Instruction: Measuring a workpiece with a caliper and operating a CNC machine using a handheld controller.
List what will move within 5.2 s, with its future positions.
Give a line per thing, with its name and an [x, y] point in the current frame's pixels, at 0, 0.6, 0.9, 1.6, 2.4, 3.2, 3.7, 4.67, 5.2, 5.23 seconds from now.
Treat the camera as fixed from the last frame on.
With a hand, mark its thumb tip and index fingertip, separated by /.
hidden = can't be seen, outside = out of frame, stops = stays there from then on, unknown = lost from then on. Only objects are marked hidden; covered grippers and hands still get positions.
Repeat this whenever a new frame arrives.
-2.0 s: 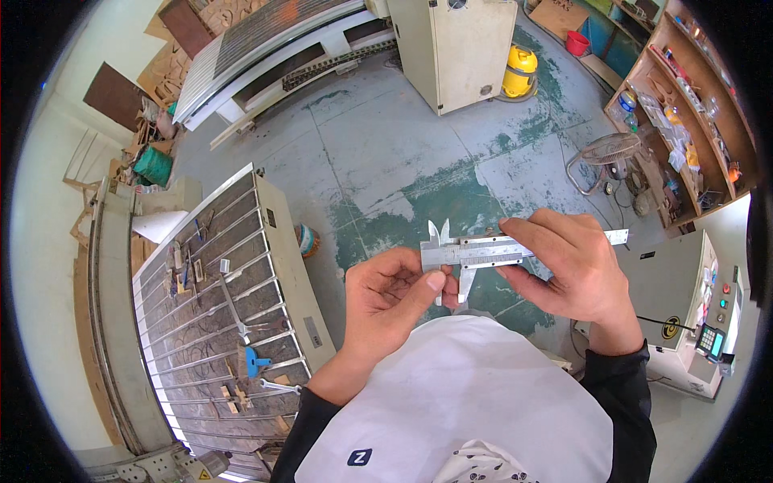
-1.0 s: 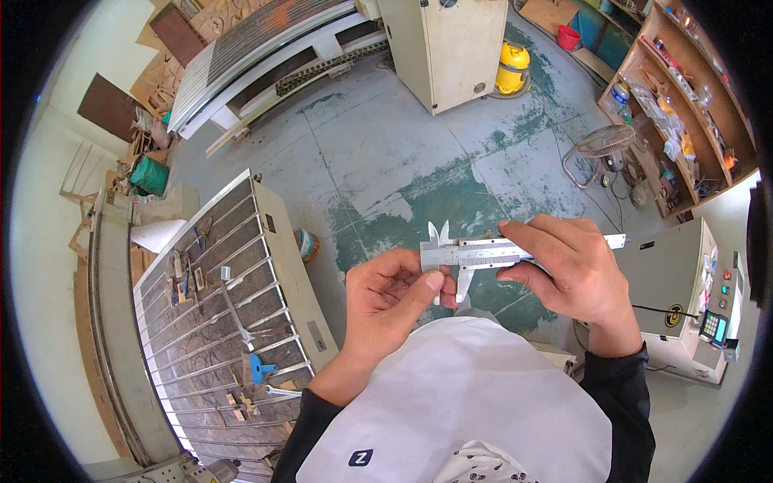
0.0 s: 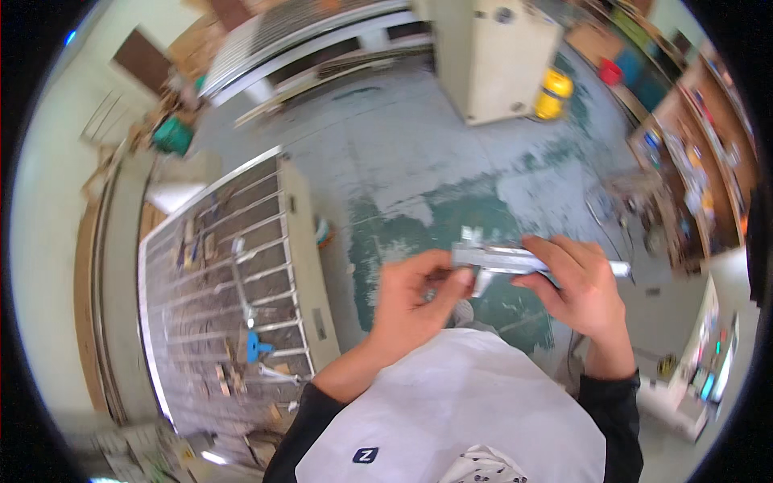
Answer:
steel vernier caliper: [510, 260] [386, 284] [343, 318] [295, 306] [271, 261] [268, 263] [266, 269] stops
left hand: [464, 271]/[470, 269] [405, 287]/[391, 286] [362, 328]/[348, 325] [325, 410]/[323, 412] [349, 403]/[351, 407] [430, 417]/[432, 417] [429, 435]/[431, 435] [432, 422]/[436, 421] [503, 296]/[504, 296] [504, 294]/[505, 293]
right hand: [523, 282]/[530, 241] [432, 258]/[424, 229] [381, 292]/[368, 267] [318, 299]/[314, 287] [285, 255]/[284, 250] [283, 249]/[280, 245] [304, 291]/[299, 287] [283, 316]/[278, 313] [293, 375]/[284, 378] [299, 376]/[291, 380]

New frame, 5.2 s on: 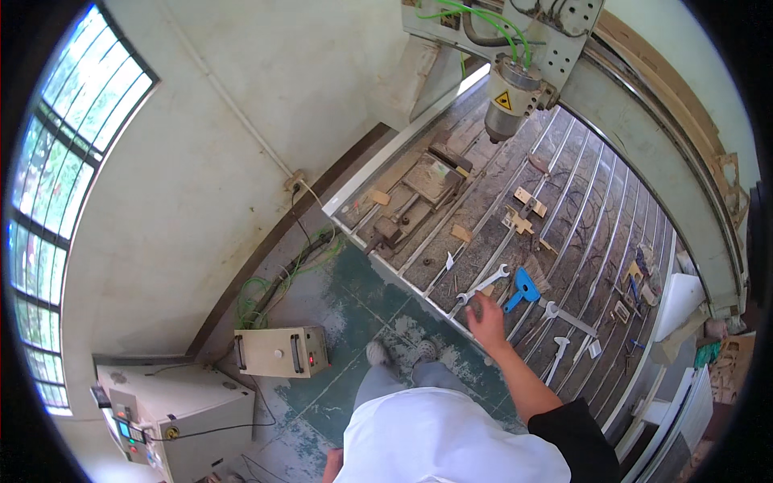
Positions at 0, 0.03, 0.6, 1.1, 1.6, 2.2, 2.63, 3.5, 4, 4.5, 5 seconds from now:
black handheld CNC controller: [124, 429] [124, 429] [124, 429] [124, 429] [124, 429] [111, 424] [135, 446] outside [339, 475] [331, 407] [312, 335]
left hand: [346, 445]/[346, 443] [346, 445]/[347, 443] outside outside [190, 467]/[186, 464] [124, 430]/[124, 426] [150, 455]/[147, 450] outside outside/[325, 476] [317, 423]/[316, 412] [298, 354]/[298, 344]
right hand: [471, 308]/[477, 295] [464, 313]/[470, 299] [346, 393]/[339, 375] [286, 443]/[275, 431] [162, 433]/[152, 417] [122, 429]/[109, 407] [147, 457]/[131, 434] outside outside/[360, 475] [323, 430]/[353, 411] [306, 355]/[336, 337]

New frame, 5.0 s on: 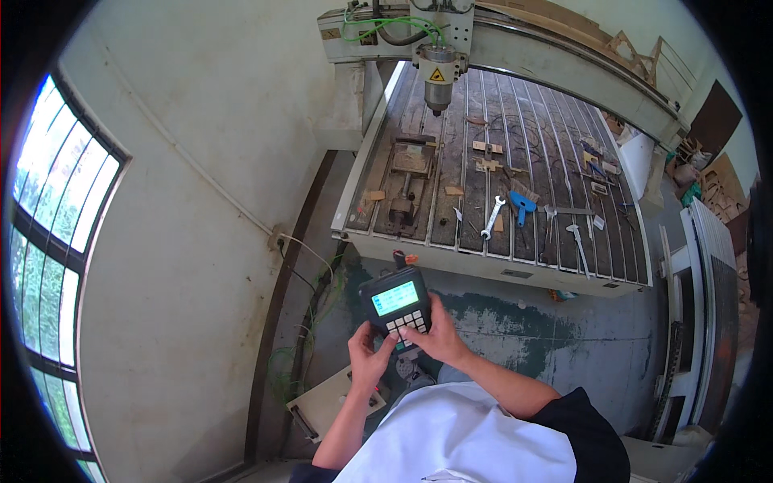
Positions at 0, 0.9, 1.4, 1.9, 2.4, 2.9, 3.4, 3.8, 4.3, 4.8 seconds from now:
black handheld CNC controller: [399, 308] [410, 255] [410, 258] [409, 266] [412, 265] [414, 268] [412, 271] [388, 303] [378, 331] [394, 334]
left hand: [395, 336]/[389, 328] [406, 272]/[399, 268] [407, 275]/[401, 270] [405, 283]/[401, 280] [407, 284]/[402, 281] [410, 285]/[405, 284] [407, 289]/[402, 287] [390, 313]/[385, 314] [380, 338]/[377, 338] [392, 346]/[386, 350]
right hand: [405, 329]/[420, 298] [414, 266]/[428, 246] [416, 273]/[428, 251] [417, 287]/[429, 256] [418, 286]/[431, 259] [424, 283]/[435, 262] [422, 285]/[431, 264] [401, 313]/[409, 297] [387, 344]/[395, 335] [404, 336]/[412, 330]

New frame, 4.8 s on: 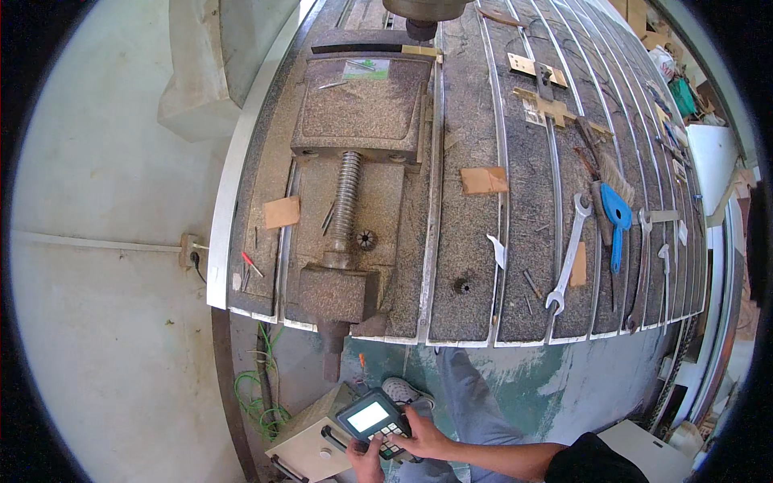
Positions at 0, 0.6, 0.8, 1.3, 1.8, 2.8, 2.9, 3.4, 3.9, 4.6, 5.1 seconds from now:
black handheld CNC controller: [373, 423] [374, 422] [375, 422] [373, 423] [372, 422] [371, 423] [372, 422] [371, 422] [357, 421] [386, 431] [387, 437]
left hand: [373, 438]/[365, 432] [373, 440]/[364, 434] [371, 440]/[359, 435] [371, 441]/[362, 435] [368, 441]/[360, 435] [369, 442]/[366, 436] [370, 442]/[365, 435] [368, 441]/[363, 435] [365, 441]/[359, 429] [400, 450]/[392, 444] [402, 451]/[399, 449]
right hand: [390, 437]/[401, 413] [389, 435]/[400, 409] [388, 435]/[401, 410] [386, 436]/[399, 411] [385, 436]/[399, 411] [382, 438]/[398, 410] [381, 439]/[398, 411] [380, 438]/[396, 410] [374, 438]/[384, 404] [410, 445]/[406, 415] [410, 447]/[409, 424]

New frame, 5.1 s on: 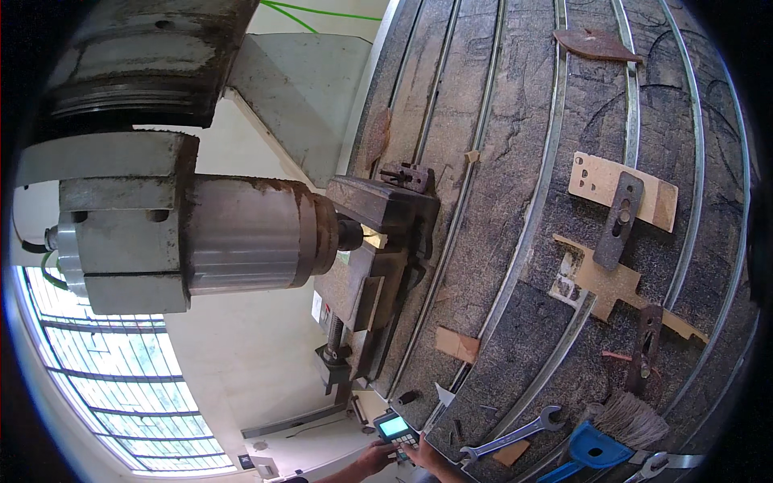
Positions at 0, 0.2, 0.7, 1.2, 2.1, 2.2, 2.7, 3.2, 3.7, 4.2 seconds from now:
black handheld CNC controller: [396, 431] [397, 432] [398, 433] [398, 435] [411, 440] [421, 437] [417, 437] [400, 440] stops
left hand: [394, 445]/[397, 442] [395, 444]/[397, 443] [397, 443]/[402, 441] [401, 444]/[406, 442] [394, 432]/[396, 429] [348, 407]/[349, 402] [329, 268]/[314, 225] [366, 247]/[369, 209] [360, 240]/[351, 201] [359, 239]/[359, 208]
right hand: [401, 446]/[419, 433] [400, 447]/[416, 434] [404, 445]/[414, 434] [408, 446]/[412, 438] [419, 444]/[425, 439] [426, 443]/[432, 438] [424, 454]/[439, 436] [407, 460]/[417, 442] stops

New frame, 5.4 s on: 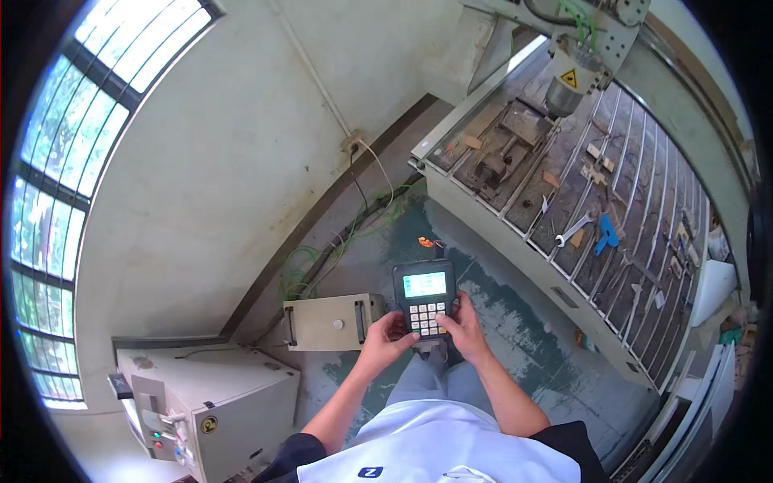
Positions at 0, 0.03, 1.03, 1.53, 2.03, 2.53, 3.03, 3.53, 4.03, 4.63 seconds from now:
black handheld CNC controller: [426, 297] [423, 302] [363, 440] [305, 436] [297, 438] [294, 443] [297, 448] [305, 449] [318, 451] [377, 457]
left hand: [417, 335]/[410, 318] [415, 340]/[408, 322] [350, 461]/[347, 445] [299, 458]/[295, 437] [288, 455]/[286, 433] [284, 458]/[282, 438] [286, 461]/[287, 438] [295, 461]/[295, 439] [306, 459]/[307, 442] [358, 462]/[355, 453]
right hand: [438, 315]/[445, 291] [436, 321]/[444, 295] [366, 464]/[387, 438] [314, 462]/[328, 438] [303, 462]/[317, 443] [298, 465]/[316, 448] [301, 477]/[318, 454] [309, 478]/[327, 456] [317, 479]/[339, 457] [374, 477]/[402, 458]

